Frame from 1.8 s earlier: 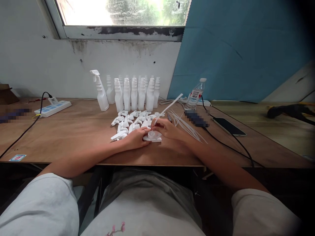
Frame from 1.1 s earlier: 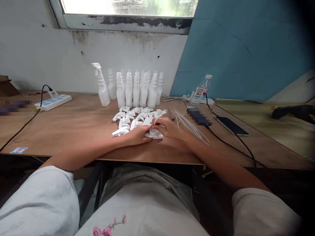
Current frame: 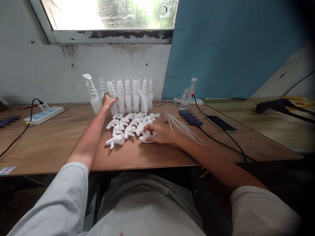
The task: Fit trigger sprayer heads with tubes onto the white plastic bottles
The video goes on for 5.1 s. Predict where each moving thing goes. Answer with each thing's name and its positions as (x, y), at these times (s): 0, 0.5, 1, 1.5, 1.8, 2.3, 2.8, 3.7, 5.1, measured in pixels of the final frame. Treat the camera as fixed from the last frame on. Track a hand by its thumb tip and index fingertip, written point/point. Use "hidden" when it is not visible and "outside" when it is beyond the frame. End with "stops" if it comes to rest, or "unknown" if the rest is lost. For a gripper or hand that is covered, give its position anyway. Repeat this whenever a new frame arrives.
white plastic bottle: (113, 99) (109, 93) (101, 80) (102, 81) (121, 93) (134, 108) (143, 124) (140, 127) (143, 128)
white trigger sprayer head: (148, 136) (149, 137) (153, 137) (153, 137) (154, 128) (163, 65) (147, 83) (151, 88) (150, 90)
thin white dip tube: (144, 105) (147, 105) (137, 103) (137, 106) (146, 113) hidden hidden hidden hidden
right hand: (145, 141)/(145, 134) (146, 137)/(143, 124) (147, 134)/(143, 120) (147, 135)/(142, 121) (151, 124)/(148, 109) (164, 71)/(158, 75) (141, 95)/(141, 95) (145, 102)/(139, 105) (150, 103)/(145, 99)

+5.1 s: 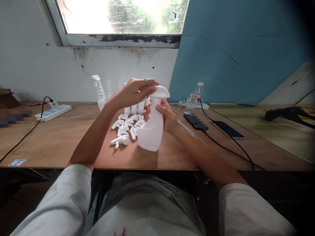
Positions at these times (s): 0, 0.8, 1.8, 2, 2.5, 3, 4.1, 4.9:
white spray bottle with trigger head: (101, 96) (101, 96) (101, 96) (101, 96) (83, 100) (70, 102) (76, 104) (76, 104)
white plastic bottle: (151, 128) (152, 129) (157, 130) (157, 129) (153, 127) (151, 126) (147, 113) (70, 103)
white trigger sprayer head: (158, 92) (159, 93) (160, 92) (161, 92) (156, 91) (153, 91) (151, 74) (57, 81)
left hand: (156, 88)/(157, 92) (157, 89)/(157, 96) (92, 70)/(91, 71) (100, 96)/(92, 95) (88, 113)/(81, 113) (71, 111)/(61, 113) (138, 125)/(137, 118) (81, 112)/(71, 112)
right hand: (158, 105)/(153, 101) (157, 101)/(152, 107) (151, 109)/(150, 108) (151, 108)/(149, 108) (148, 122)/(147, 109) (148, 130)/(148, 116) (155, 116)/(153, 109) (152, 120)/(154, 118)

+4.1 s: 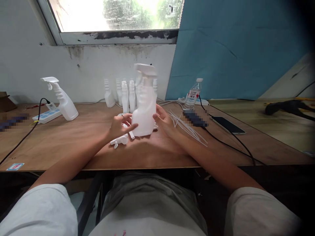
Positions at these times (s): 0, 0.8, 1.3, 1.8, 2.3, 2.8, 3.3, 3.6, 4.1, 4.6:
white plastic bottle: (144, 111) (67, 104) (65, 104) (64, 107) stops
white trigger sprayer head: (146, 70) (51, 82) (49, 82) stops
white trigger sprayer head: hidden (144, 131) (144, 131) (144, 131) (144, 131) (143, 135) (141, 138) (141, 139) (140, 139) (145, 139)
thin white dip tube: hidden hidden hidden hidden hidden hidden hidden hidden (176, 92) (157, 105)
left hand: (137, 124)/(135, 117) (79, 113)/(69, 113) (77, 111)/(67, 113) (121, 114)/(119, 114) (136, 126)/(136, 126) (141, 139)/(147, 133) (141, 142)/(143, 136) (141, 143)/(142, 136) (141, 145)/(143, 138) (147, 146)/(145, 137)
right hand: (154, 114)/(151, 107) (151, 119)/(153, 116) (151, 119)/(152, 116) (157, 118)/(154, 117) (151, 127)/(152, 127) (147, 127)/(148, 129) (179, 117)/(173, 115) (182, 117)/(177, 117) (170, 104)/(171, 104) (156, 115)/(159, 114)

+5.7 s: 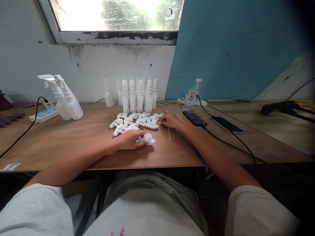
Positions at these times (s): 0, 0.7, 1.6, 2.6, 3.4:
thin white dip tube: hidden hidden hidden (174, 120) (171, 98)
left hand: (148, 144)/(143, 140) (147, 140)/(144, 137) (147, 140)/(147, 137) (149, 142)/(149, 135) (148, 142)/(144, 137)
right hand: (162, 123)/(161, 124) (148, 131)/(148, 132) (148, 136)/(149, 138) (174, 128)/(177, 129) (161, 116)/(162, 114)

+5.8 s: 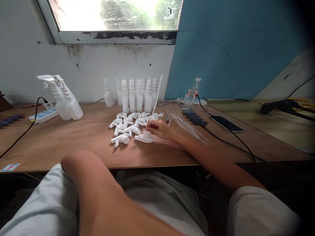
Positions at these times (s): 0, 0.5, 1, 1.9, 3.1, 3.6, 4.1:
white trigger sprayer head: (144, 137) (146, 137) (145, 137) (150, 132) (175, 70) (161, 73) (155, 80)
thin white dip tube: (157, 101) (156, 101) (154, 101) (140, 104) hidden hidden hidden
white plastic bottle: (125, 97) (125, 97) (125, 97) (119, 94) (146, 96) (156, 114) (156, 119)
right hand: (145, 129)/(148, 131) (145, 129)/(147, 131) (145, 129)/(146, 131) (150, 128)/(143, 116) (183, 64)/(173, 75) (159, 80)/(157, 82) (154, 88)/(152, 89)

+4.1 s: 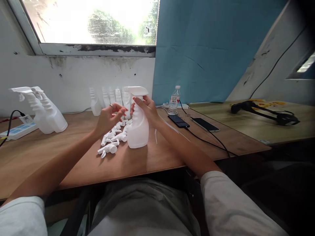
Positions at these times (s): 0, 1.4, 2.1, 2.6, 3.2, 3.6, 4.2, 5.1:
white trigger sprayer head: (136, 91) (138, 94) (139, 94) (138, 94) (141, 94) (149, 77) (55, 90) (42, 91)
white plastic bottle: (138, 127) (135, 129) (135, 129) (135, 129) (138, 129) (134, 116) (67, 115) (58, 115)
left hand: (126, 110)/(125, 112) (135, 91)/(136, 92) (134, 92)/(135, 93) (136, 91)/(135, 93) (131, 126)/(131, 123) (134, 126)/(129, 115) (74, 118)/(61, 121) (65, 122)/(51, 117)
right hand: (136, 98)/(135, 98) (135, 101)/(134, 99) (135, 103)/(136, 101) (133, 100)/(134, 103) (130, 106)/(136, 109) (144, 90)/(143, 88) (147, 117)/(147, 116) (147, 120)/(147, 119)

